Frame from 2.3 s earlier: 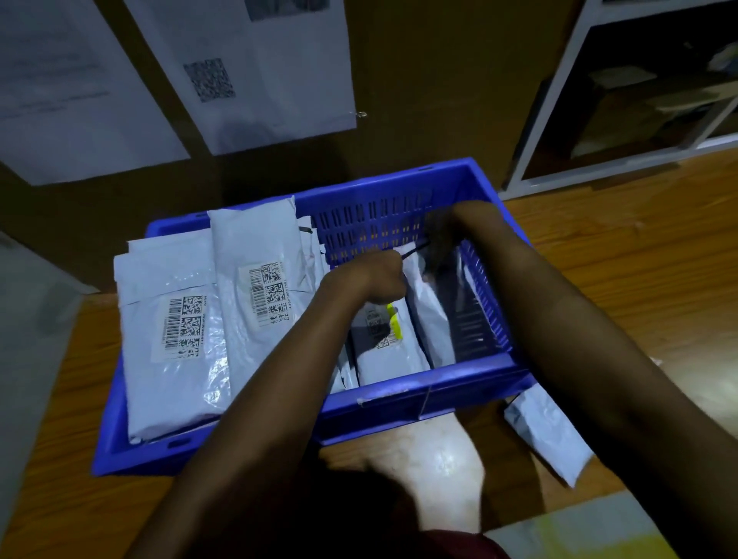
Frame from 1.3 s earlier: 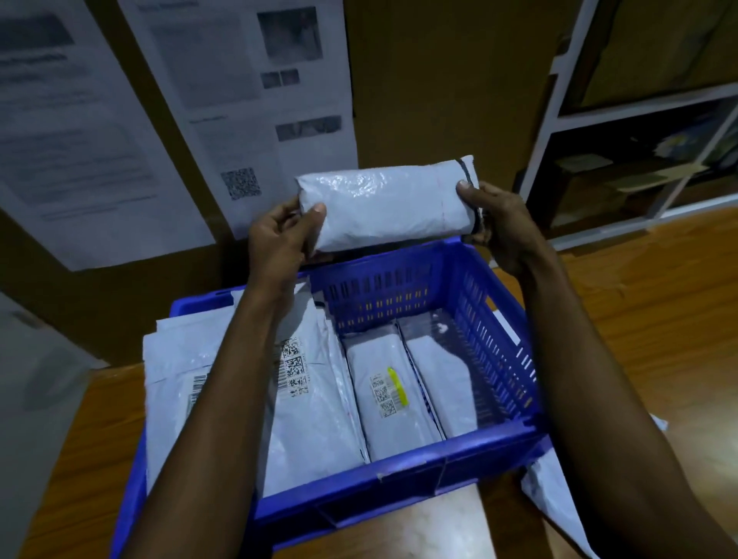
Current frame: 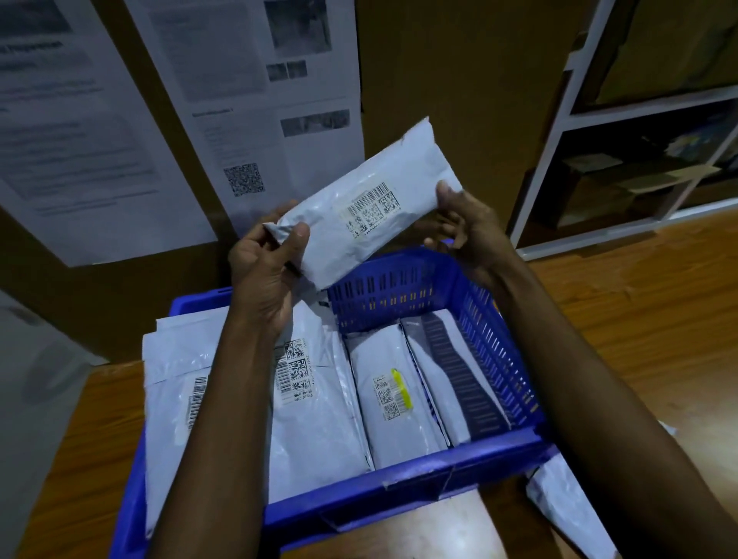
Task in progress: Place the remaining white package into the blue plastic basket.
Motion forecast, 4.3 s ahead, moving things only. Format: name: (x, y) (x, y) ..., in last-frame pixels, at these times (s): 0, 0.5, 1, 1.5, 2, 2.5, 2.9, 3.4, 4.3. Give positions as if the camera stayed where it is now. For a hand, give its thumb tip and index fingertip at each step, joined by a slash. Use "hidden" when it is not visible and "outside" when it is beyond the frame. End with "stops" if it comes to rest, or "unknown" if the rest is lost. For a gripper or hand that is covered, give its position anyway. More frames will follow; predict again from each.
white package with barcode label: (367, 207) (410, 240) (386, 216) (396, 240) (413, 360) (394, 401) stops
white package with black stripe: (457, 375) (457, 375) (457, 375) (457, 375) (457, 375) (457, 375) (457, 375) (462, 378) (455, 265)
left hand: (307, 232)/(299, 217) (386, 270)/(380, 259) (365, 256)/(358, 236) (373, 271)/(352, 249) (383, 297)/(383, 278) (377, 371)/(385, 351) (400, 333)/(401, 307) (399, 359)/(387, 341) (422, 322)/(414, 302)
right hand: (441, 186)/(426, 192) (446, 187)/(435, 189) (414, 216)/(406, 207) (419, 241)/(411, 224) (419, 332)/(418, 329) (398, 371)/(420, 380) (428, 332)/(429, 320) (441, 366)/(416, 322) (467, 197)/(469, 194)

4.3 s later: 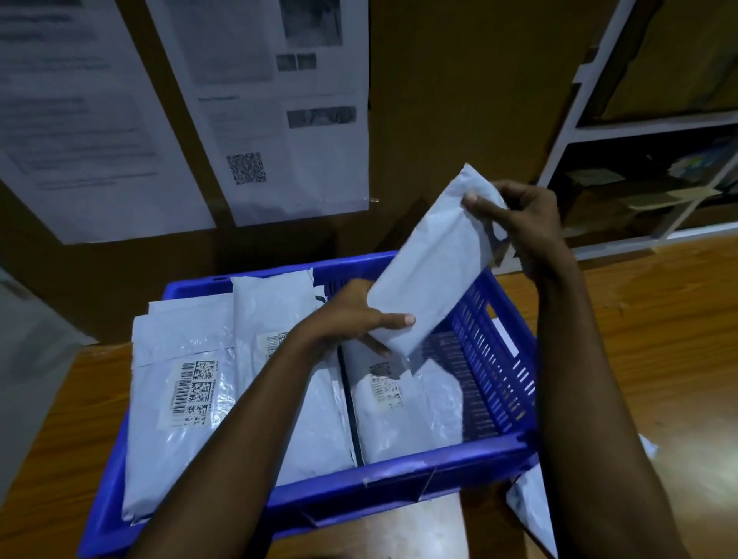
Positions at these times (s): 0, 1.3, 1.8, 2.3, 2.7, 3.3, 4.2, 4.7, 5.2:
white package with black stripe: (438, 260) (399, 202) (359, 175) (413, 218) (401, 254) (369, 383) (382, 395) stops
flat white package: (444, 392) (444, 392) (444, 392) (444, 392) (444, 392) (444, 392) (444, 392) (452, 389) (446, 304)
left hand: (414, 323)/(407, 302) (306, 208)/(310, 215) (327, 234)/(324, 224) (369, 278)/(360, 267) (368, 279)/(354, 264) (358, 286)/(353, 277) (406, 323)/(407, 316) (403, 318)/(403, 315) (432, 328)/(404, 303)
right hand: (466, 201)/(468, 199) (463, 231)/(475, 221) (497, 175)/(463, 166) (457, 196)/(451, 181) (437, 217)/(430, 206) (387, 336)/(382, 328) (429, 347)/(420, 336) (436, 350)/(433, 336) (440, 222)/(474, 257)

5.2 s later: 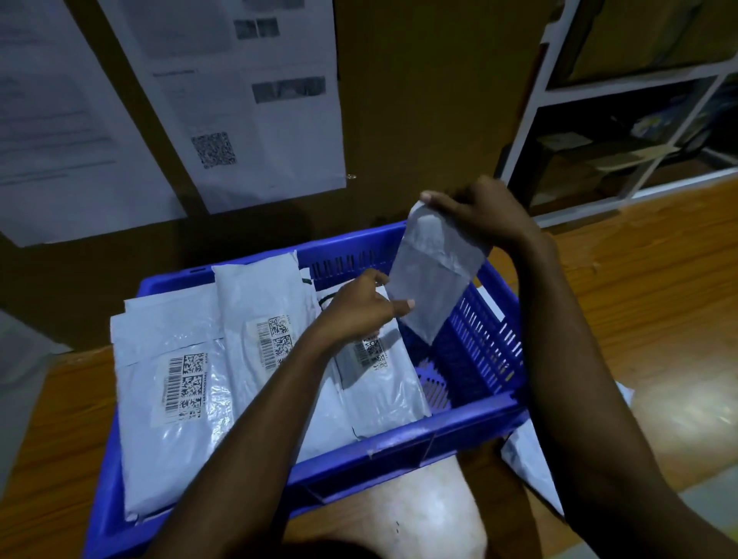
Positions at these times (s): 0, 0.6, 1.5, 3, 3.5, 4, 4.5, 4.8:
flat white package: (436, 270) (399, 201) (379, 204) (392, 267) (378, 339) (379, 349) (383, 367) (396, 368)
left hand: (420, 300)/(390, 278) (348, 244)/(350, 233) (328, 232)/(306, 201) (343, 232)/(329, 223) (372, 242)/(364, 236) (387, 253)/(377, 269) (387, 290)/(376, 304) (400, 264)/(393, 268)
right hand: (420, 193)/(456, 226) (470, 145)/(448, 173) (431, 202)/(430, 172) (407, 235)/(403, 226) (394, 314)/(376, 303) (406, 325)/(392, 297) (387, 322)/(401, 326) (439, 253)/(451, 269)

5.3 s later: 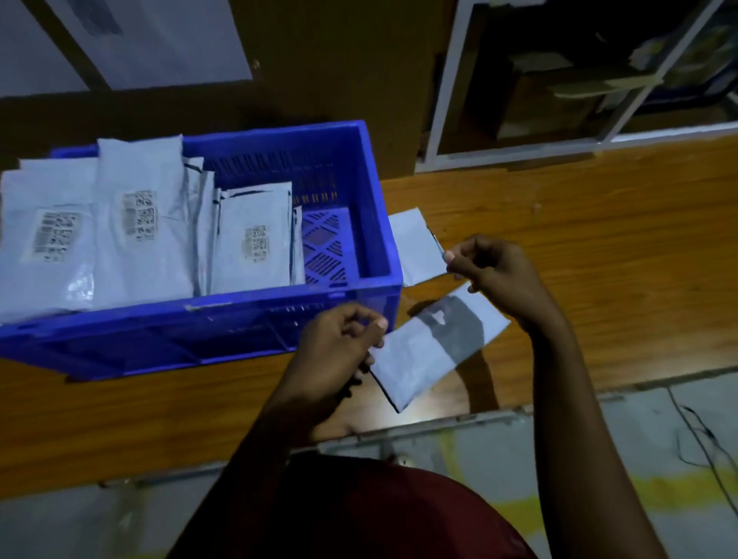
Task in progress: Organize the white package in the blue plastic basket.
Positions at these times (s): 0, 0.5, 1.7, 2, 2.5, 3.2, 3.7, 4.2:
long wrinkled white package: (438, 343) (437, 351) (329, 229) (268, 180) (265, 149) (282, 161) (260, 173) (241, 230)
left hand: (384, 324)/(383, 330) (400, 370)/(399, 375) (249, 243)/(232, 218) (196, 209)/(180, 180) (178, 226)/(182, 193) (170, 180)/(174, 169) (231, 176)/(221, 159) (190, 222)/(207, 201)
right hand: (446, 256)/(451, 263) (463, 307)/(482, 284) (415, 191)/(415, 170) (361, 156)/(360, 140) (369, 125)/(356, 104) (310, 153)/(321, 124) (290, 151)/(288, 137) (274, 220)/(280, 229)

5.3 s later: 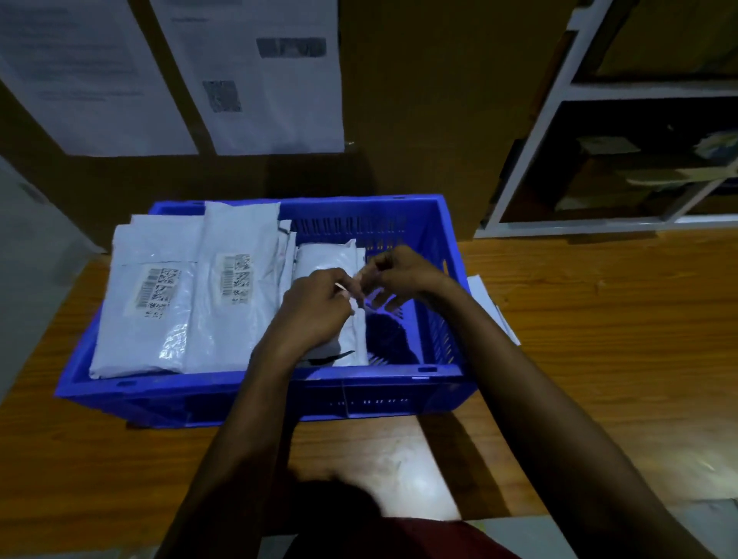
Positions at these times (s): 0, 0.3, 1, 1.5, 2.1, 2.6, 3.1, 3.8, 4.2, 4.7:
small white package: (492, 309) (492, 309) (478, 313) (525, 299) (529, 225) (395, 246) (364, 246) (340, 231) (351, 255) (323, 299)
left hand: (348, 293)/(364, 295) (412, 268)/(418, 259) (490, 346)/(461, 340) (525, 318)/(509, 321) (475, 271)/(474, 251) (344, 264)/(309, 230) (324, 258)/(330, 260) (299, 267)/(299, 252) (276, 285)/(271, 287) (241, 312)/(246, 292)
right hand: (367, 281)/(361, 285) (476, 221)/(472, 226) (496, 322)/(506, 315) (557, 310)/(553, 304) (650, 194)/(566, 205) (445, 238)/(430, 235) (408, 222)/(399, 231) (382, 235)/(379, 234) (385, 236)/(382, 249) (339, 287)/(343, 286)

